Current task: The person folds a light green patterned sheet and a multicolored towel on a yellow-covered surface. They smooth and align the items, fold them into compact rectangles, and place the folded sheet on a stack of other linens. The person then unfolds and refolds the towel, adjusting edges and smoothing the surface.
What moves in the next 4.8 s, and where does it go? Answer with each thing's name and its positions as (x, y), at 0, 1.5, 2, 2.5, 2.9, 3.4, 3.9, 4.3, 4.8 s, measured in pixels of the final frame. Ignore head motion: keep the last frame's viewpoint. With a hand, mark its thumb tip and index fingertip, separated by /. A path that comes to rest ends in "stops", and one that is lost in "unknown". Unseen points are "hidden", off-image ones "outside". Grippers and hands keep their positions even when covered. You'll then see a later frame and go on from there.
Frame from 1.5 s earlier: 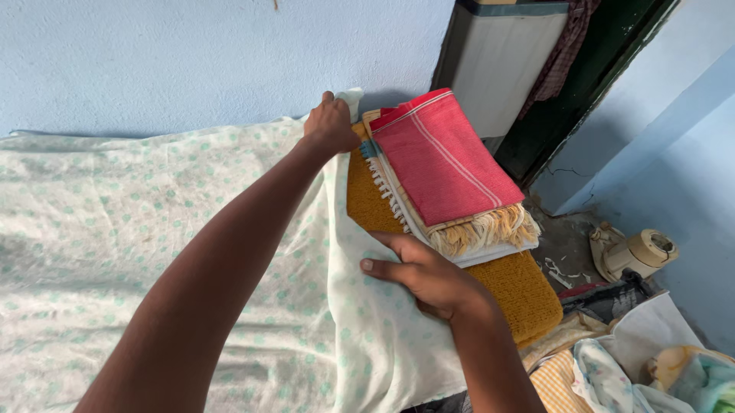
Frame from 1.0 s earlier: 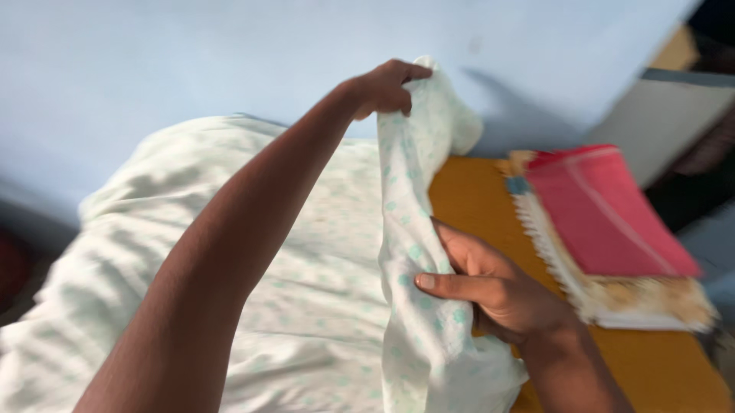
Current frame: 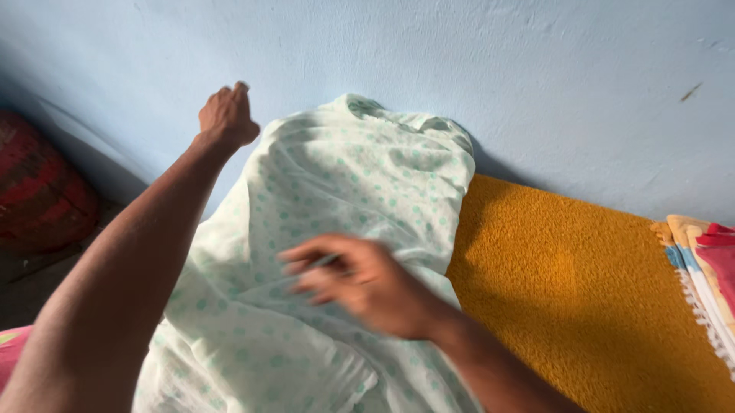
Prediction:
light green patterned sheet: (327, 224) (394, 297) (547, 240) (604, 125) (583, 280) (621, 134) (535, 270) (531, 302) (506, 308)
left hand: (246, 123)/(247, 90) (405, 131)/(406, 117) (466, 71)/(467, 11) unknown
right hand: (317, 276)/(298, 261) (490, 297)/(472, 295) (711, 187)/(698, 176) outside (643, 367)/(639, 323) outside (718, 383)/(672, 339) outside/(656, 378) outside/(606, 412)

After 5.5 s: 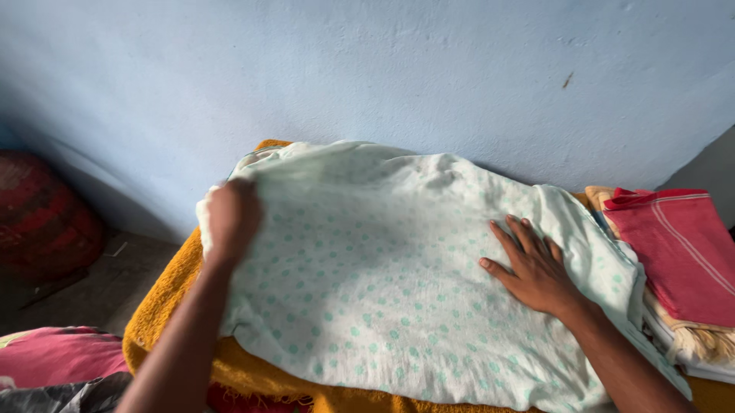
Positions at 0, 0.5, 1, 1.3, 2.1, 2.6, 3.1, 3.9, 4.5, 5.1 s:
light green patterned sheet: (408, 275) (398, 276) (399, 275) (408, 275) (402, 276) (415, 273) (397, 274) (392, 260) (434, 275) (380, 263)
left hand: (251, 183)/(248, 190) (246, 177)/(242, 148) (326, 180)/(317, 156) (364, 164)/(348, 136) (290, 180)/(270, 159) (335, 297)/(314, 252) (283, 274)/(228, 238) (372, 305)/(333, 255) outside/(553, 335) (546, 394)/(557, 352)
right hand: (486, 263)/(494, 224) (466, 242)/(486, 207) (480, 209)/(489, 184) (478, 190)/(495, 166) (560, 216)/(580, 204) (463, 327)/(476, 281) (517, 304)/(557, 270) (660, 366)/(678, 351) outside (557, 288)/(583, 258)

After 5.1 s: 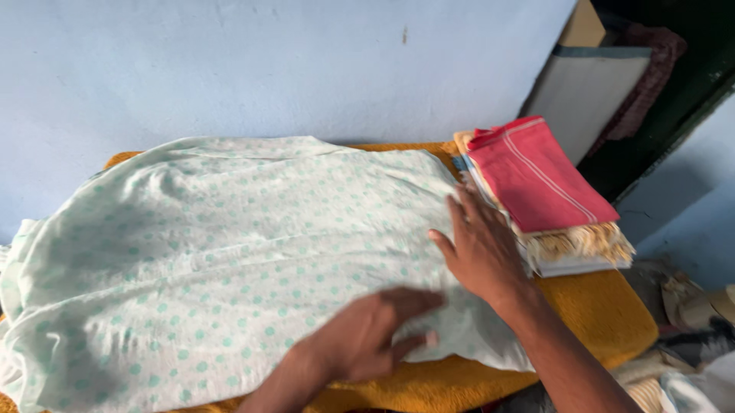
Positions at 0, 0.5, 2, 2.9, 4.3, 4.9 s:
light green patterned sheet: (253, 264) (301, 266) (269, 270) (292, 271) (274, 266) (282, 258)
left hand: (422, 334)/(430, 293) (245, 207)/(233, 181) (40, 187)/(52, 185) (135, 244)/(112, 226) (123, 242)/(93, 225) (420, 208)/(394, 164)
right hand: (429, 236)/(447, 202) (355, 200)/(353, 170) (191, 196)/(203, 168) (273, 181)/(292, 151) (423, 236)/(447, 199) (438, 223)/(484, 197)

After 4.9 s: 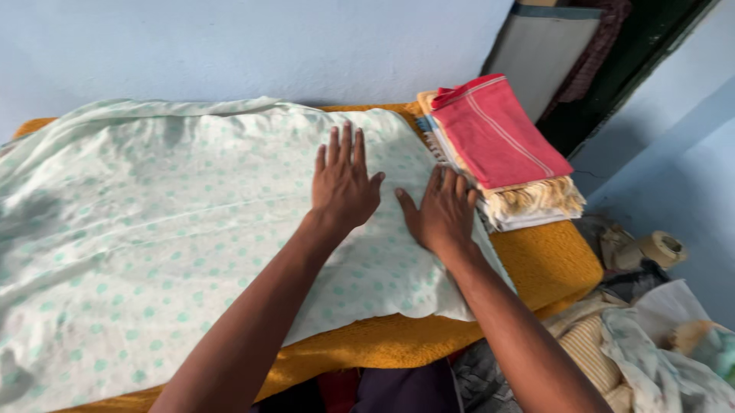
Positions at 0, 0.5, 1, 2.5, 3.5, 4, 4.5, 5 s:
light green patterned sheet: (235, 235) (253, 232) (259, 254) (240, 244) (261, 237) (254, 230) (234, 215) (238, 224)
left hand: (379, 176)/(351, 131) (394, 184)/(369, 150) (298, 181)/(294, 162) (203, 184)/(203, 148) (158, 131)/(150, 115) (213, 182)/(204, 144) (368, 160)/(346, 147) (445, 157)/(389, 159)
right hand: (398, 191)/(442, 162) (404, 195)/(441, 163) (378, 138)/(376, 120) (337, 173)/(337, 152) (350, 128)/(344, 126) (355, 136)/(349, 121) (442, 219)/(474, 233) (409, 212)/(433, 194)

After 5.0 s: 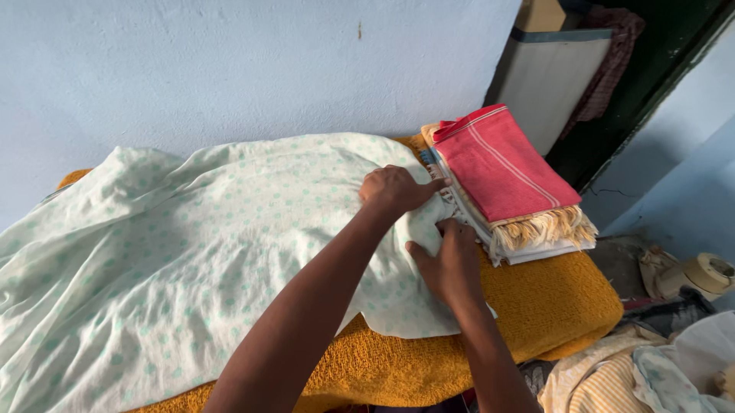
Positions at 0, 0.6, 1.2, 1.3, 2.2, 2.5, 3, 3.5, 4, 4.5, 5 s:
light green patterned sheet: (241, 258) (180, 268) (152, 287) (131, 286) (124, 288) (205, 222) (323, 120) (330, 251) (337, 255) (330, 257) (317, 245)
left hand: (449, 185)/(394, 187) (310, 115)/(316, 127) outside/(9, 239) (26, 239)/outside (186, 349)/(198, 313) (198, 316)/(211, 269) (121, 80)/(145, 44) (191, 145)/(182, 145) (309, 244)/(290, 213) (244, 188)/(206, 163) (213, 140)/(203, 138)
right hand: (412, 243)/(437, 224) (310, 199)/(316, 175) (63, 269)/(68, 243) (144, 221)/(146, 199) (215, 175)/(218, 168) (319, 138)/(338, 106) (488, 43)/outside (366, 100)/(396, 90) (358, 208)/(357, 175) (341, 166)/(349, 150) (365, 135)/(367, 124)

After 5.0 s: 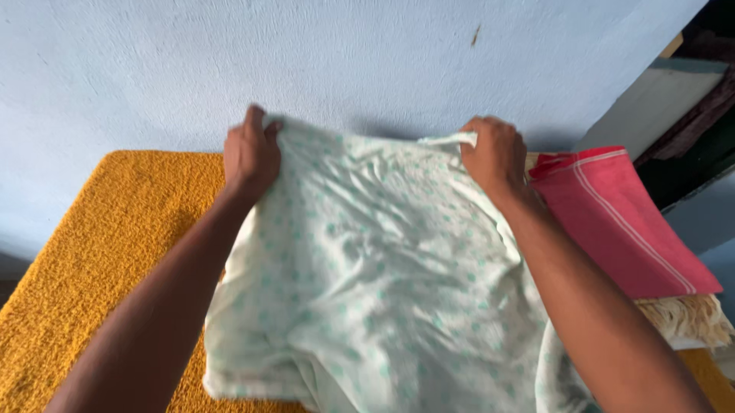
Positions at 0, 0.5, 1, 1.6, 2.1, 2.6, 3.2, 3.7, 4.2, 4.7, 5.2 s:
light green patterned sheet: (379, 270) (413, 305) (415, 286) (412, 253) (406, 279) (415, 277) (410, 285) (405, 265) (403, 262) (399, 271) (408, 269)
left hand: (277, 126)/(265, 122) (399, 406)/(373, 305) (378, 361)/(388, 308) (330, 326)/(345, 289) (262, 337)/(280, 340) (397, 311)/(393, 268) (361, 376)/(292, 305) (379, 315)/(330, 284) (370, 210)/(344, 171) (371, 220)/(351, 175) (303, 205)/(247, 184)
right hand: (458, 148)/(462, 134) outside/(464, 301) (490, 373)/(478, 307) (517, 287)/(510, 275) (561, 345)/(543, 335) (464, 307)/(463, 269) (480, 314)/(531, 269) (459, 269)/(480, 224) (418, 219)/(422, 181) (379, 230)/(382, 181) (415, 227)/(436, 183)

